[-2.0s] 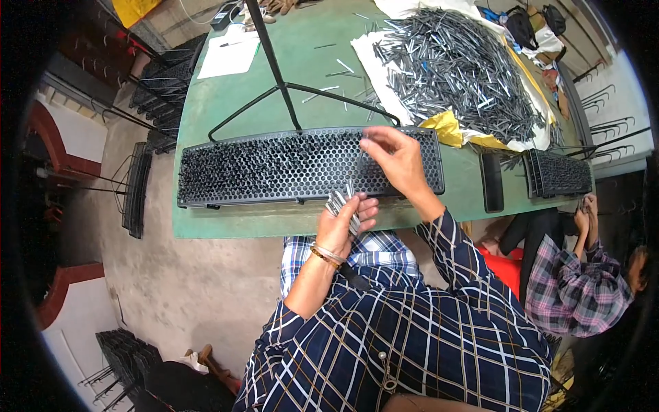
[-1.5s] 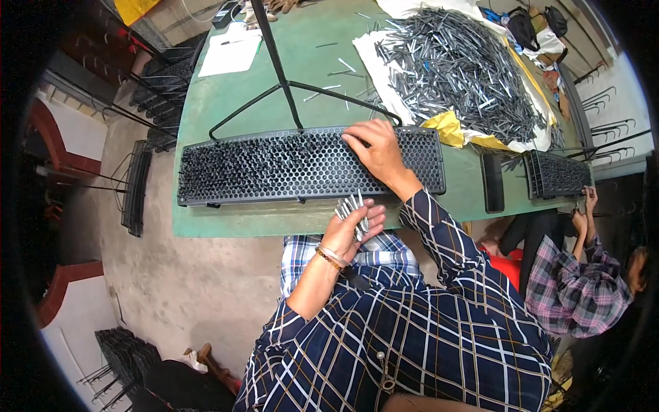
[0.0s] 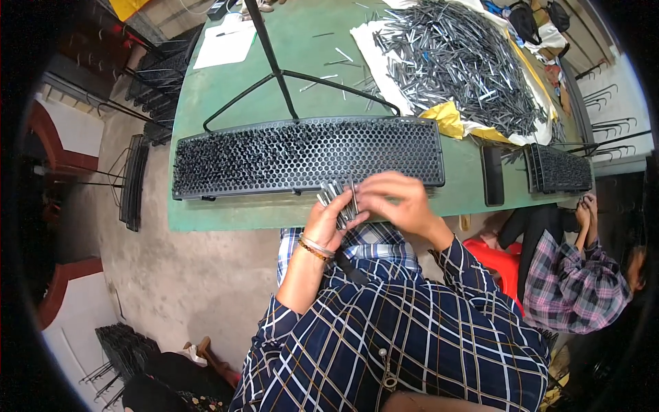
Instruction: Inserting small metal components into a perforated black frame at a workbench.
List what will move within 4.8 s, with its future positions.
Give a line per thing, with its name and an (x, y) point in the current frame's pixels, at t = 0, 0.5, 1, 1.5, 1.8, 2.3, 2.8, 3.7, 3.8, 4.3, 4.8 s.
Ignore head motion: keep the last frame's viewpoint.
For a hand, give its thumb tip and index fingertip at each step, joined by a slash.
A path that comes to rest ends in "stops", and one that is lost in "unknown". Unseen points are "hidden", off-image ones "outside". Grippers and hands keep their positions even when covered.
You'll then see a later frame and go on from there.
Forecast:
bunch of small metal tubes: (338, 203) (344, 204) (349, 203) (350, 203) (350, 204) (347, 202) (344, 201) (351, 203) (349, 203) (344, 196) (347, 187)
small metal tube: (355, 198) (368, 162) hidden hidden hidden hidden hidden hidden hidden hidden hidden
left hand: (346, 192)/(354, 189) (355, 194)/(364, 193) (362, 198)/(366, 195) (363, 198)/(369, 200) (361, 197)/(369, 196) (360, 199)/(365, 193) (357, 196)/(364, 190) (362, 198)/(369, 196) (362, 199)/(369, 197) (361, 191)/(367, 184) (355, 185)/(361, 182)
right hand: (365, 202)/(363, 188) (373, 147)/(370, 144) (357, 124)/(360, 116) (354, 129)/(356, 122) (354, 131)/(353, 125) (365, 129)/(366, 125) (357, 149)/(362, 144) (366, 122)/(368, 117) (363, 127)/(365, 122) (358, 180)/(356, 176) (364, 171)/(361, 172)

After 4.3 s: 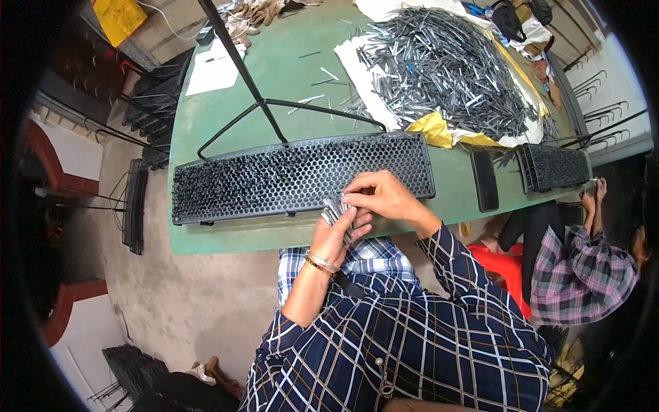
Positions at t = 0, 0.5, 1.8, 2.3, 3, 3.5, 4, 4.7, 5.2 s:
right hand: (348, 199)/(347, 195) (353, 190)/(351, 190) (365, 141)/(364, 138) (360, 148)/(361, 142) (358, 150)/(359, 143) (355, 198)/(356, 197) (380, 148)/(379, 146) (375, 140)/(377, 136) (372, 145)/(374, 139)

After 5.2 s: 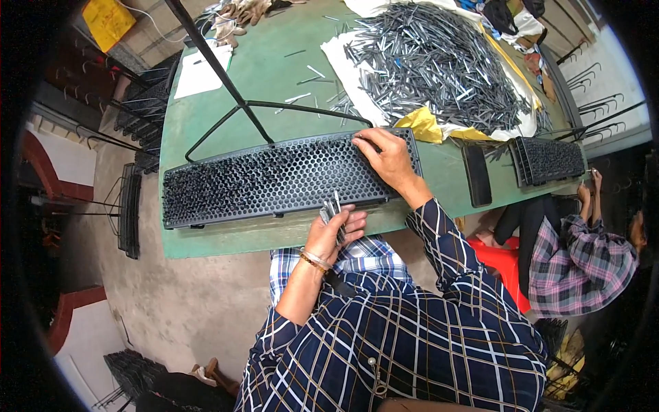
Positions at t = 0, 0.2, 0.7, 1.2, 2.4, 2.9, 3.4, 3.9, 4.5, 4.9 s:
bunch of small metal tubes: (333, 215) (332, 215) (341, 218) (342, 219) (346, 213) stops
left hand: (346, 211)/(353, 207) (346, 212)/(353, 208) (354, 213)/(363, 210) (357, 211)/(366, 206) (359, 208)/(368, 205) (359, 210)/(368, 207) (360, 211)/(369, 210) (359, 206)/(369, 203) (361, 209)/(372, 209) (363, 211)/(372, 210)
right hand: (359, 143)/(361, 136) (359, 144)/(361, 136) (362, 146)/(362, 140) (367, 162)/(363, 160) (355, 196)/(354, 192) (387, 131)/(386, 126) (379, 136)/(380, 128) (358, 193)/(357, 187) (389, 134)/(390, 131) (381, 140)/(382, 134)

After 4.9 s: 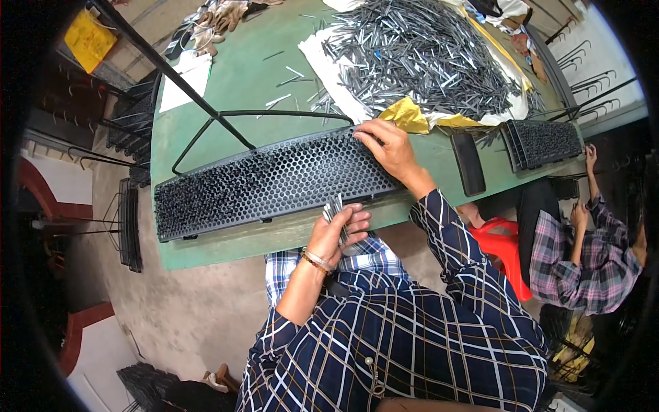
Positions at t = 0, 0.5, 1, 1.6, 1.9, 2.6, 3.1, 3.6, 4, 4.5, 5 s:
small metal tube: hidden hidden hidden hidden hidden hidden hidden (347, 198) (376, 154) (376, 125) (378, 125)
right hand: (362, 136)/(362, 130) (362, 139)/(363, 131) (369, 135)/(368, 128) (358, 153)/(359, 146) (349, 194)/(346, 192) (381, 125)/(381, 118) (373, 132)/(374, 124) (355, 176)/(356, 170) (384, 143)/(381, 140) (386, 125)/(385, 122) (387, 126)/(385, 121)

